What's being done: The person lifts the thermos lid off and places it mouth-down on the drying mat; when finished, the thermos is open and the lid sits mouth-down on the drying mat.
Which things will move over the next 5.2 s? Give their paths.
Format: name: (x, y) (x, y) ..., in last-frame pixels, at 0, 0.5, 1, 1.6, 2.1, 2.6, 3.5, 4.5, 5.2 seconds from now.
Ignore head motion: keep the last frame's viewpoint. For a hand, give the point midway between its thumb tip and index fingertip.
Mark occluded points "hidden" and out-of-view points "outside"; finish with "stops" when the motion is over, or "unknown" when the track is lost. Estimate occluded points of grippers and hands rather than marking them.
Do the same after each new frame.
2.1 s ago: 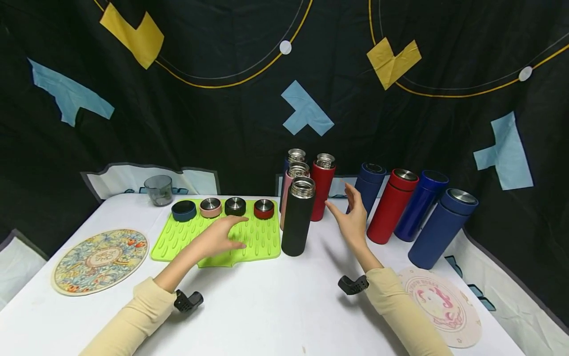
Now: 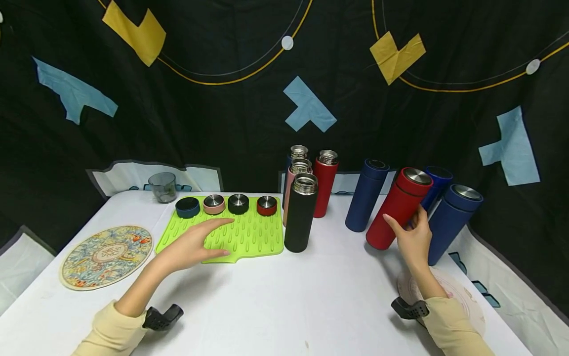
red thermos body: (394, 214) (367, 227) (332, 229) (302, 219) (310, 225) (313, 224) (313, 221) (313, 223) (322, 216)
red lid with steel top: (414, 181) (378, 190) (321, 198) (271, 206) (271, 218) (272, 217) (270, 218) (269, 221) (269, 215)
left hand: (226, 236) (252, 236) (267, 218) (266, 211) (270, 221) (272, 219) (265, 218) (268, 221) (265, 213)
right hand: (391, 207) (361, 220) (325, 223) (293, 220) (297, 225) (301, 224) (302, 223) (303, 224) (303, 219)

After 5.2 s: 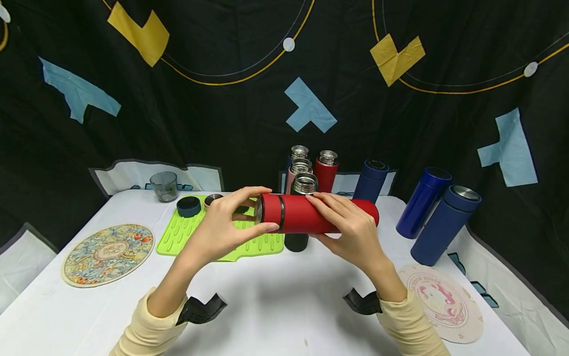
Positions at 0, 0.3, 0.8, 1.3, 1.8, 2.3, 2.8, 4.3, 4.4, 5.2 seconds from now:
red thermos body: (322, 215) (315, 223) (322, 218) (317, 223) (325, 216) (326, 209) (326, 196) (334, 193) (333, 195) (327, 198)
red lid with steel top: (269, 213) (272, 220) (270, 213) (273, 218) (270, 210) (257, 199) (240, 197) (179, 226) stops
left hand: (266, 211) (269, 222) (268, 213) (269, 222) (267, 208) (256, 196) (237, 198) (178, 224) stops
right hand: (304, 217) (305, 223) (305, 219) (306, 223) (306, 216) (311, 210) (325, 200) (329, 192) (328, 192) (321, 194)

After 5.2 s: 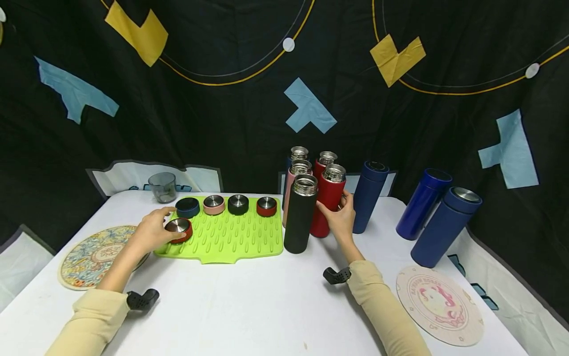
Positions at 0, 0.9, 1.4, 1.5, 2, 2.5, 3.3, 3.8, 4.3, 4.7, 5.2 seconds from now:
matte navy thermos body: (365, 200) (365, 200) (365, 200) (365, 200) (365, 200) (368, 202) (372, 230) (347, 249) (314, 243) (305, 240) (307, 238)
navy lid with black top: (376, 169) (376, 169) (376, 169) (376, 169) (376, 169) (377, 171) (368, 188) (334, 208) (279, 226) (273, 227) (274, 226)
left hand: (176, 221) (221, 242) (221, 247) (221, 248) (220, 249) (220, 249) (245, 240) (263, 224) (279, 227) (275, 229) (274, 228)
right hand: (321, 195) (329, 199) (358, 199) (363, 198) (362, 196) (360, 197) (356, 218) (332, 236) (299, 239) (285, 235) (287, 235)

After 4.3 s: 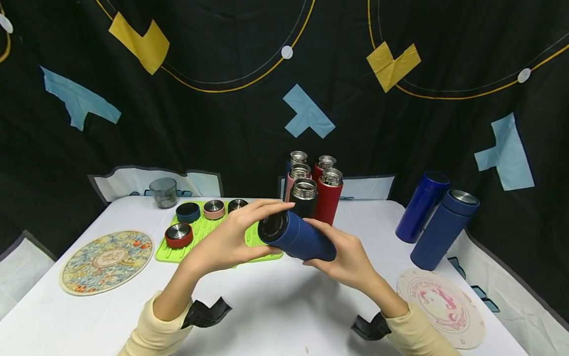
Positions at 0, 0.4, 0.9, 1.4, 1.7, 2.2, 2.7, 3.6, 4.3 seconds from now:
matte navy thermos body: (310, 241) (304, 238) (306, 237) (306, 232) (315, 228) (318, 230) (324, 225) stops
right hand: (299, 242) (285, 238) (286, 238) (288, 233) (291, 228) (295, 231) (296, 227) stops

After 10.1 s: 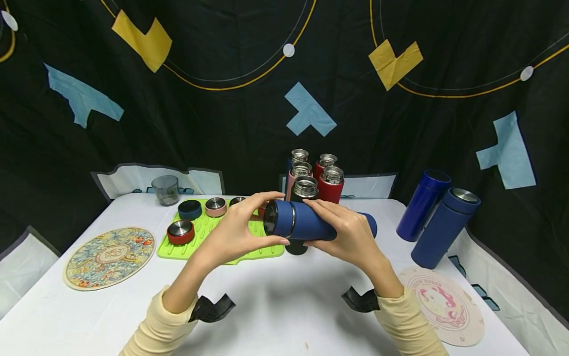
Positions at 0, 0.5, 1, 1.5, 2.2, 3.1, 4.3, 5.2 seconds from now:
matte navy thermos body: (325, 222) (324, 222) (321, 215) (345, 208) (372, 206) (362, 192) (350, 193) (350, 193)
navy lid with black top: (278, 219) (278, 217) (261, 203) (235, 212) (214, 225) (214, 232) stops
left hand: (278, 219) (277, 218) (260, 204) (233, 213) (215, 223) (213, 228) (221, 252) (209, 266)
right hand: (299, 223) (299, 223) (307, 215) (333, 209) (362, 197) (359, 179) (348, 185) (388, 218)

